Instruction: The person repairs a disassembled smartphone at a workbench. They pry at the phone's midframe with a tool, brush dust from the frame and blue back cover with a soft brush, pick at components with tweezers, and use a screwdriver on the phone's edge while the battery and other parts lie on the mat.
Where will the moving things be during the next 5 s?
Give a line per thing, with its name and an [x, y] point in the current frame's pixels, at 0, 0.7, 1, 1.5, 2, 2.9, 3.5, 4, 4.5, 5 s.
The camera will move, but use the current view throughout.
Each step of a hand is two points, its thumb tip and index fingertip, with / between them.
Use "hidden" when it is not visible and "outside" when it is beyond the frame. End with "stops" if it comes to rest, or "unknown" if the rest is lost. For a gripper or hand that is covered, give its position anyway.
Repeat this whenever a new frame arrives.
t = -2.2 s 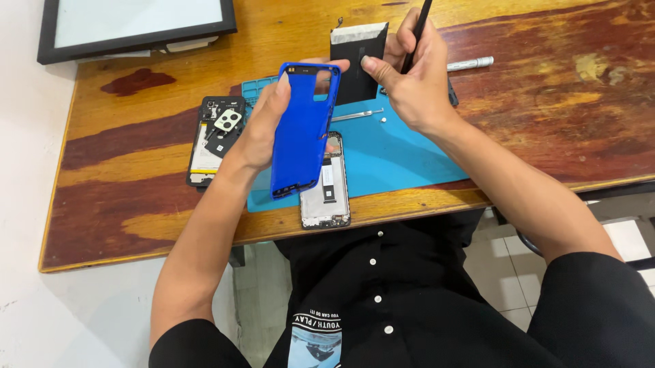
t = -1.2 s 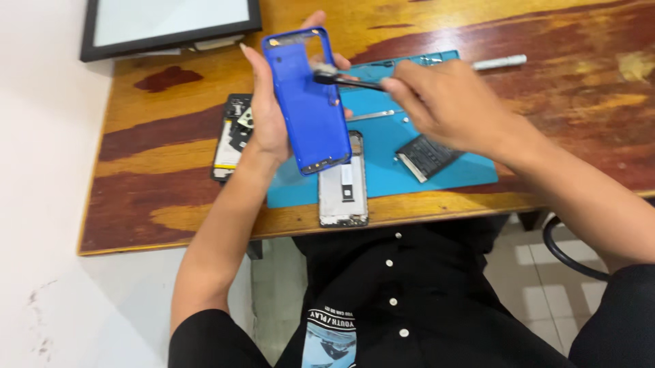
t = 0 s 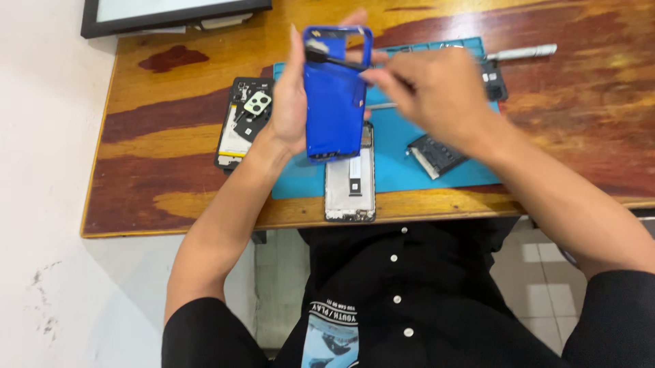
blue phone back cover: [336, 94] [290, 65] [292, 70] [318, 83] [352, 102] [354, 70] [359, 70] [368, 108] [364, 103] [369, 128]
black cleaning brush: [366, 68] [359, 126] [372, 121] [367, 130] [409, 72] [420, 56] [416, 59] [439, 100] [442, 110] [444, 116]
left hand: [282, 25]/[351, 20] [213, 23]/outside [215, 31]/outside [234, 43]/[340, 21] [294, 79]/[384, 49] [315, 98]/[352, 25] [327, 97]/[357, 25] [351, 97]/[355, 71] [351, 111]/[350, 80] [351, 114]/[357, 90]
right hand: [371, 83]/[392, 87] [364, 131]/[382, 125] [372, 126]/[390, 122] [373, 136]/[392, 115] [403, 89]/[421, 57] [369, 93]/[364, 90] [367, 96]/[364, 92] [374, 106]/[377, 102] [372, 117]/[373, 110] [372, 126]/[371, 115]

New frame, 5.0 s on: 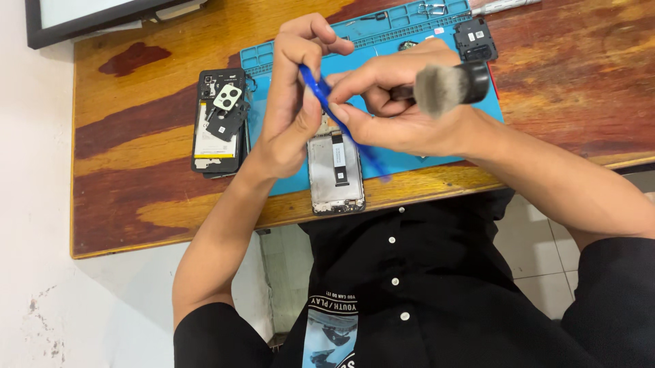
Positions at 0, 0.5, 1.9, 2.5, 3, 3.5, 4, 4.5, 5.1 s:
blue phone back cover: [338, 114] [325, 95] [314, 89] [345, 121] [346, 122] [279, 108] [282, 110] [278, 106] [234, 93]
black cleaning brush: [420, 91] [420, 113] [434, 103] [404, 41] [384, 39] [324, 75] [348, 42] [364, 21] [348, 124]
left hand: [312, 103]/[320, 72] [305, 97]/[312, 76] [294, 95]/[305, 72] [308, 92]/[318, 74] [310, 94]/[326, 72] [201, 28]/[256, 21] [217, 45]/[256, 23] [214, 45]/[254, 26] [141, 41]/[207, 18]
right hand: [342, 111]/[339, 99] [334, 115]/[335, 111] [333, 115]/[325, 102] [341, 94]/[335, 98] [334, 91]/[339, 99] [333, 74]/[353, 78] [353, 48]/[373, 54] [341, 58]/[356, 63] [352, 127]/[386, 140]

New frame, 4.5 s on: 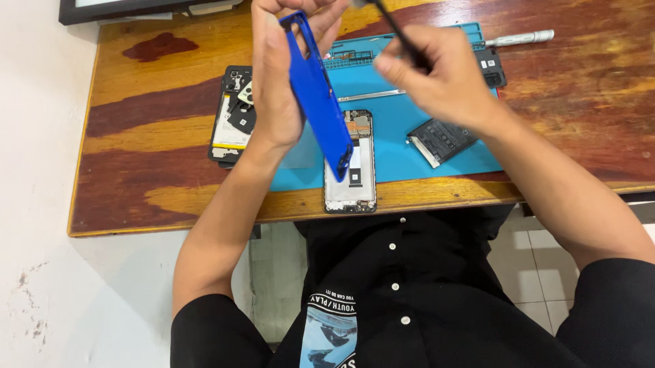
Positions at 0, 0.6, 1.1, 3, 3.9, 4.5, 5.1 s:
blue phone back cover: [317, 97] [275, 82] [296, 95] [342, 133] [297, 79] [316, 82] [337, 87]
black cleaning brush: [399, 34] [370, 126] [367, 152] [474, 21] [402, 66] stops
small charging circuit board: [451, 69] [451, 69] [451, 69] [451, 69] [442, 70] [438, 71] [428, 45]
left hand: [274, 32]/[305, 22] [201, 22]/[262, 11] [228, 23]/[286, 30] [348, 62]/[365, 77] outside outside/[321, 6] [274, 18]/[347, 29]
right hand: [374, 64]/[386, 71] [377, 128]/[405, 144] [379, 148]/[418, 152] [453, 20]/[466, 11] [398, 57]/[403, 39] [427, 80]/[435, 68] [419, 58]/[413, 47]

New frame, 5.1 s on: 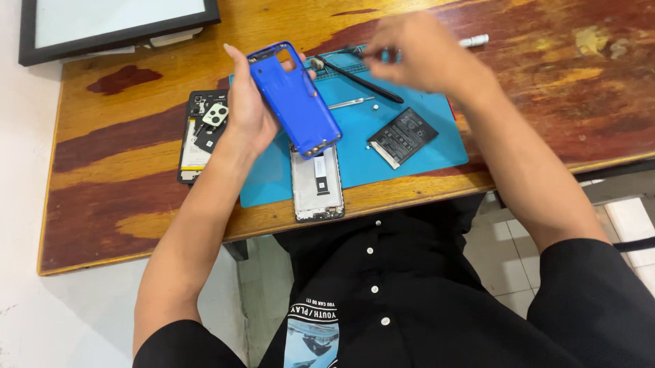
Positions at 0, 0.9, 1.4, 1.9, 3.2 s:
blue phone back cover: [294, 100] [277, 96] [280, 101] stops
small charging circuit board: [366, 54] [302, 133] [301, 134] [297, 136] [301, 141]
tiny round silver component: [375, 106] [374, 111] [327, 209] stops
left hand: [223, 41]/[296, 46] [218, 34]/[278, 44] [231, 46]/[272, 58] [217, 44]/[261, 67] [222, 47]/[267, 67]
right hand: [364, 67]/[357, 57] [375, 112]/[370, 102] [340, 212]/[339, 207] [335, 217]/[340, 210] [339, 223]/[338, 204]

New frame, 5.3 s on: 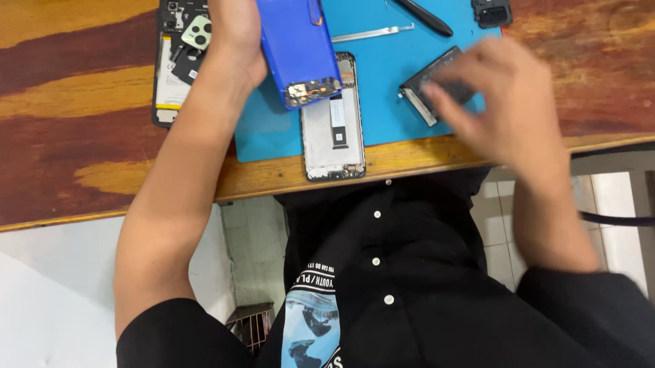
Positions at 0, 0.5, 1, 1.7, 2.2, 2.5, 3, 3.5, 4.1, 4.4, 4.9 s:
blue phone back cover: [297, 43] [288, 44] [276, 45] stops
small charging circuit board: [312, 89] [289, 95] [265, 102] stops
thin metal pry tool: [368, 34] [367, 33] [465, 81] [439, 154] [428, 158] [432, 158] [434, 157] [440, 160] stops
right hand: [419, 94]/[433, 81] [389, 37]/[402, 26] [460, 81]/[469, 66] [404, 162]/[406, 152] [389, 165]/[395, 155] [394, 159]/[397, 153] [397, 158]/[397, 153] [403, 160]/[403, 153] [403, 161]/[403, 155] [408, 157]/[408, 153] [403, 160]/[403, 153]

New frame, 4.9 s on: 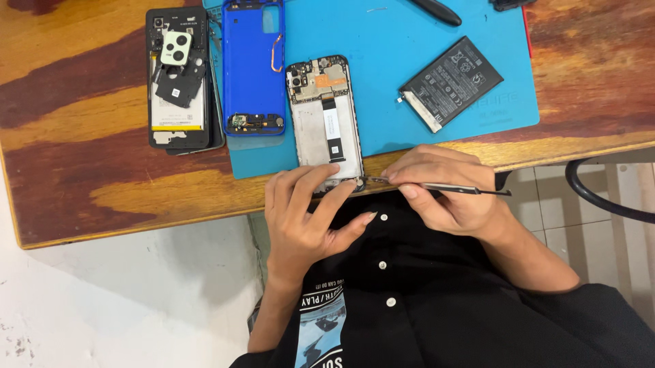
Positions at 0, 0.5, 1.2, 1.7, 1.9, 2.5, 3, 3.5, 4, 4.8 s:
thin metal pry tool: [438, 187] [436, 186] [436, 186] [439, 187] [438, 188] [415, 208] [424, 225] [415, 212] [437, 185] [417, 199]
left hand: [375, 213]/[347, 184] [373, 212]/[351, 183] [374, 213]/[347, 183] [375, 214]/[349, 182] [373, 213]/[343, 185] [371, 209]/[348, 186] [366, 199]/[356, 179] [363, 197]/[357, 177] [366, 199]/[361, 177] [363, 200]/[356, 179]
right hand: [397, 181]/[397, 175] [398, 181]/[397, 175] [397, 184]/[398, 179] [402, 186]/[401, 180] [400, 184]/[399, 179] [384, 205]/[389, 192] [381, 215]/[391, 195] [390, 223]/[396, 195] [408, 178]/[400, 173] [391, 198]/[392, 182]

